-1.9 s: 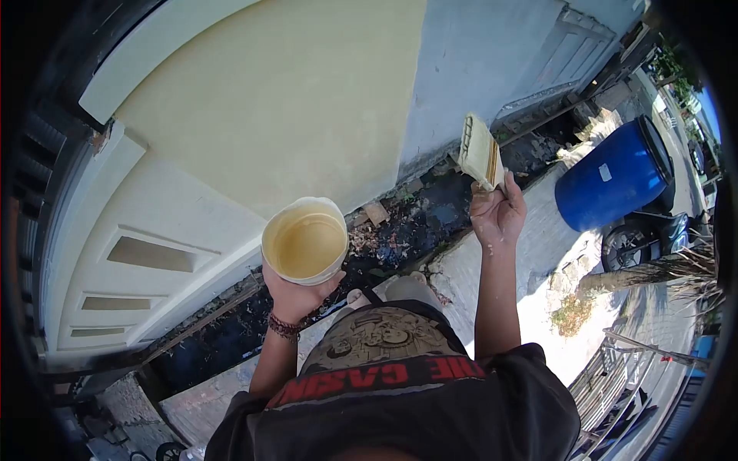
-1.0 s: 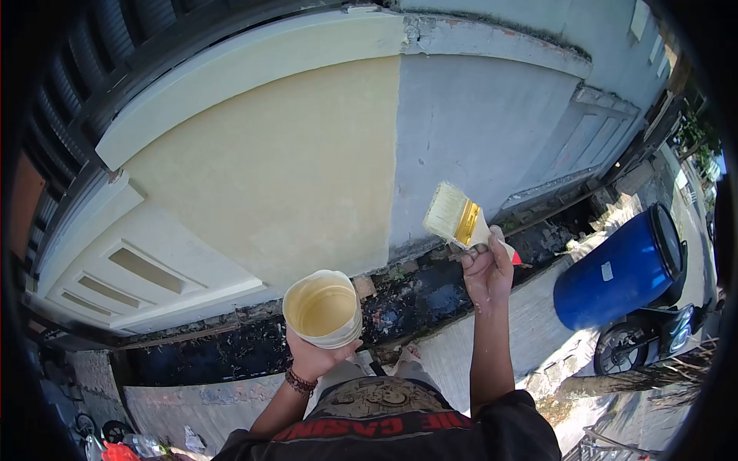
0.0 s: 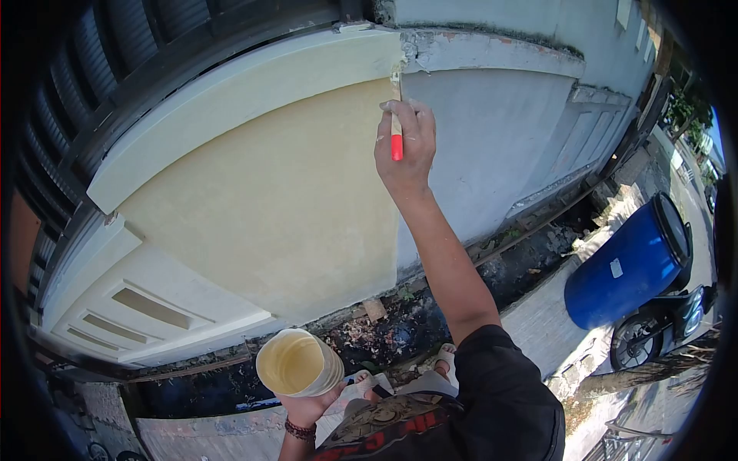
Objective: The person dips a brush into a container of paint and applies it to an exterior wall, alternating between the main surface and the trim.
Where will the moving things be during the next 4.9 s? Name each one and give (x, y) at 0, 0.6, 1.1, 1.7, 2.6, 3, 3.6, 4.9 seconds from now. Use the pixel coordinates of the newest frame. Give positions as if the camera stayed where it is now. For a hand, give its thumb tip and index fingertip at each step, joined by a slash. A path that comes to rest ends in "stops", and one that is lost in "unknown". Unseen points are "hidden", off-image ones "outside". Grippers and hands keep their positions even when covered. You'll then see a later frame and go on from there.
white plastic paint container: (299, 363) (296, 350) (299, 343) (301, 341) (304, 337) (307, 336) hidden (309, 345)
wooden paintbrush with red tip: (395, 109) (372, 101) (393, 92) (375, 81) (375, 58) (383, 55) (381, 49) (357, 80)
left hand: (346, 386)/(300, 350) (341, 373)/(295, 335) (342, 367)/(300, 330) unknown
right hand: (388, 121)/(387, 106) (370, 116)/(367, 100) (380, 105)/(376, 90) (371, 97)/(368, 81) (356, 75)/(366, 60) (362, 73)/(373, 57) (363, 67)/(372, 51) (352, 98)/(350, 83)

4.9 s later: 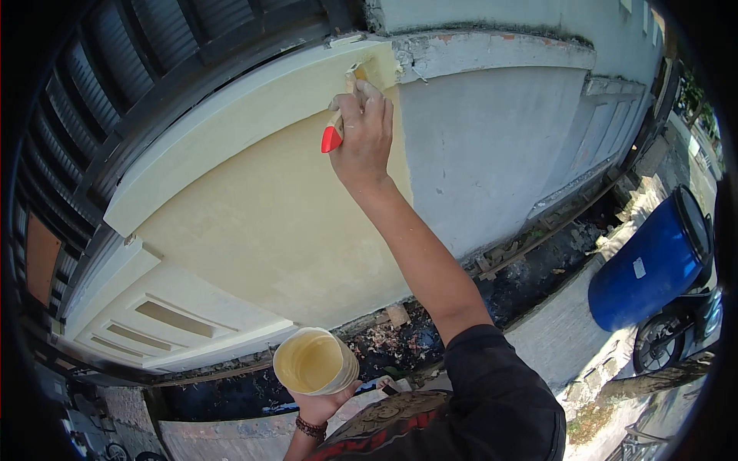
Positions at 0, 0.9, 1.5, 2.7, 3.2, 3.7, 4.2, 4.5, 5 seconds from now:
white plastic paint container: (315, 362) (312, 362) (312, 361) (300, 366) (298, 364) (298, 363) (280, 373) (272, 375) (266, 372)
wooden paintbrush with red tip: (347, 99) (339, 108) (365, 70) (304, 139) (333, 112) (262, 121) (371, 88) (225, 196) (410, 180)
left hand: (361, 385)/(311, 346) (355, 384)/(317, 348) (357, 384)/(314, 348) (344, 387)/(306, 354) (342, 387)/(303, 353) (342, 389)/(301, 352) (319, 395)/(280, 361) (310, 397)/(271, 363) (298, 395)/(260, 362)
right hand: (344, 118)/(339, 103) (339, 129)/(331, 118) (355, 89)/(350, 76) (314, 145)/(306, 142) (333, 127)/(322, 121) (258, 143)/(249, 132) (359, 102)/(363, 95) (235, 212)/(224, 212) (412, 179)/(422, 177)

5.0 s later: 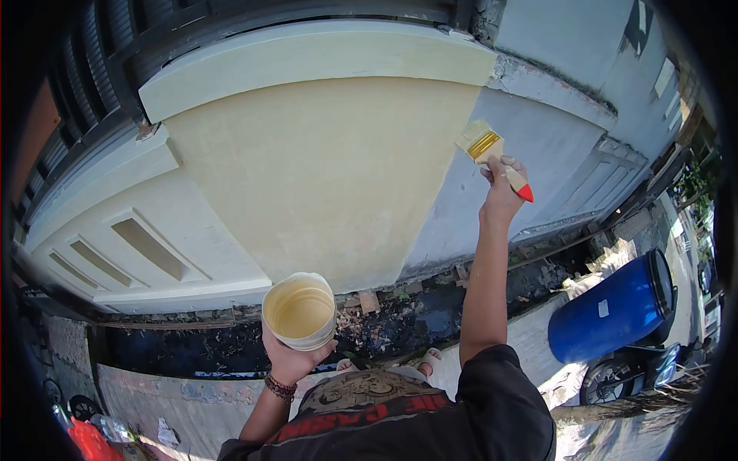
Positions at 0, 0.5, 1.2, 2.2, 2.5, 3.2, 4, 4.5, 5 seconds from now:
white plastic paint container: (300, 312) (315, 281) (288, 305) (285, 306) (271, 295) (261, 297) (276, 317) (275, 312) (272, 305)
wooden paintbrush with red tip: (494, 158) (413, 238) (274, 314) (263, 335) (248, 325) (244, 323) (243, 333) (243, 318) (235, 324)
left hand: (336, 342)/(292, 299) (327, 308)/(282, 270) (306, 314)/(240, 289) (298, 317)/(234, 287) (300, 324)/(234, 287) (291, 343)/(236, 283) (282, 330)/(236, 294) (280, 318)/(236, 284) (285, 336)/(244, 284)
right hand: (496, 158)/(502, 159) (443, 198)/(420, 204) (266, 322)/(274, 295) (282, 344)/(266, 325) (279, 340)/(251, 328) (293, 353)/(252, 339) (248, 334)/(237, 298) (248, 323)/(239, 291) (267, 350)/(255, 340)

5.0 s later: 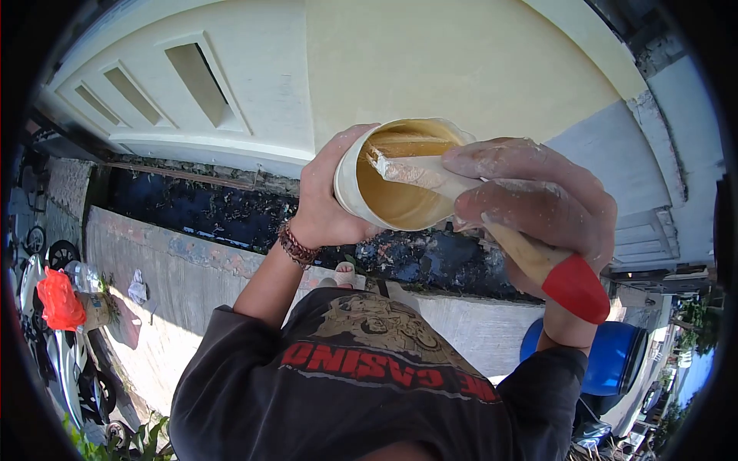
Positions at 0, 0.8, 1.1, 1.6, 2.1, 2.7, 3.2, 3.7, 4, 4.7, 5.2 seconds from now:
white plastic paint container: (399, 174) (398, 361) (392, 366) (339, 237) (282, 187) (335, 180) (325, 174) (294, 158) (314, 151) (344, 144) (323, 147)
wooden paintbrush with red tip: (427, 175) outside (458, 438) (558, 274) (611, 107) (544, 12) (554, 21) (632, 111) outside (608, 34) (661, 108)
left hand: (393, 217)/(375, 135) (368, 387)/(398, 329) (362, 385)/(400, 342) (328, 294)/(344, 201) (302, 252)/(294, 176) (366, 239)/(341, 167) (354, 234)/(329, 154) (325, 219)/(307, 148) (342, 216)/(322, 133) (373, 208)/(354, 137) (356, 214)/(335, 136)
right hand: (463, 230)/(465, 209) outside (475, 448)/(501, 415) (570, 303)/(578, 291) (605, 108)/(611, 113) (535, 16)/(549, 15) (536, 31)/(547, 19) (623, 101)/(631, 106) (494, 10)/outside (597, 38)/(602, 28) (654, 102)/(664, 106)

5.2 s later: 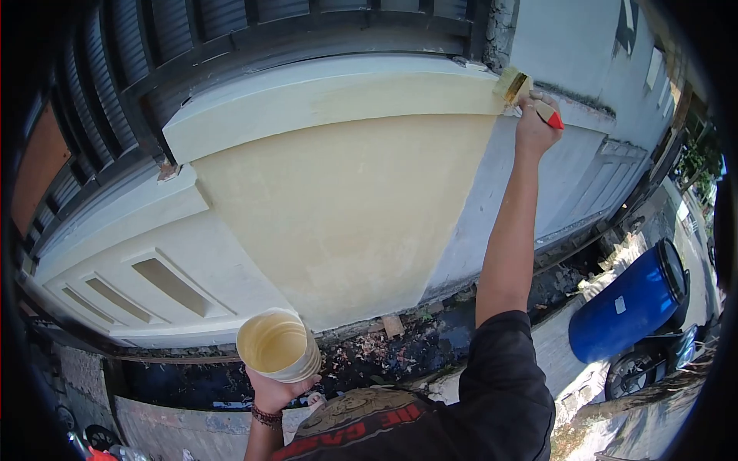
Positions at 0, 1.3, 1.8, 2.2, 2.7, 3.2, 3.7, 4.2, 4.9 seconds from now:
white plastic paint container: (278, 346) (217, 345) (231, 341) (225, 346) (194, 345) (173, 347) (165, 351) (160, 356) (154, 361)
wooden paintbrush with red tip: (526, 96) (329, 129) (314, 160) (439, 118) (273, 119) (181, 154) (238, 133) (257, 128) (188, 142)
left hand: (321, 379)/(283, 334) (250, 384)/(224, 334) (265, 379)/(234, 329) (260, 386)/(229, 332) (220, 382)/(200, 336) (195, 382)/(180, 339) (186, 385)/(171, 344) (182, 389)/(165, 350) (176, 389)/(159, 354)
right hand: (517, 98)/(527, 92) (333, 139)/(341, 132) (322, 171)/(321, 166) (432, 126)/(436, 121) (275, 122)/(289, 113) (188, 161)/(179, 156) (236, 146)/(228, 138) (259, 130)/(270, 128) (184, 148)/(194, 141)

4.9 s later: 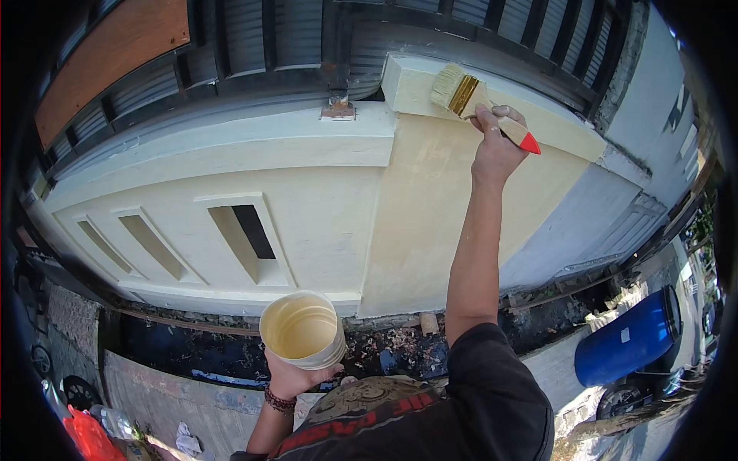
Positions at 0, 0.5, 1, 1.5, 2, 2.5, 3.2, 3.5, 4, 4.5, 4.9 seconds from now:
white plastic paint container: (302, 331) (308, 329) (315, 328) (317, 330) (355, 323) (399, 327) (427, 342) (386, 343) (305, 343) (310, 335) (327, 330)
wooden paintbrush with red tip: (480, 104) (475, 111) (419, 131) (464, 147) (556, 167) (571, 152) (493, 108) (468, 100) (529, 115) (496, 135) (377, 147)
right hand: (475, 106)/(485, 107) (475, 114)/(485, 117) (414, 142)/(422, 140) (458, 160)/(458, 155) (549, 167)/(552, 168) (573, 157)/(579, 158) (490, 115)/(496, 115) (448, 112)/(454, 105) (514, 115)/(524, 114) (494, 141)/(508, 146) (378, 167)/(377, 165)

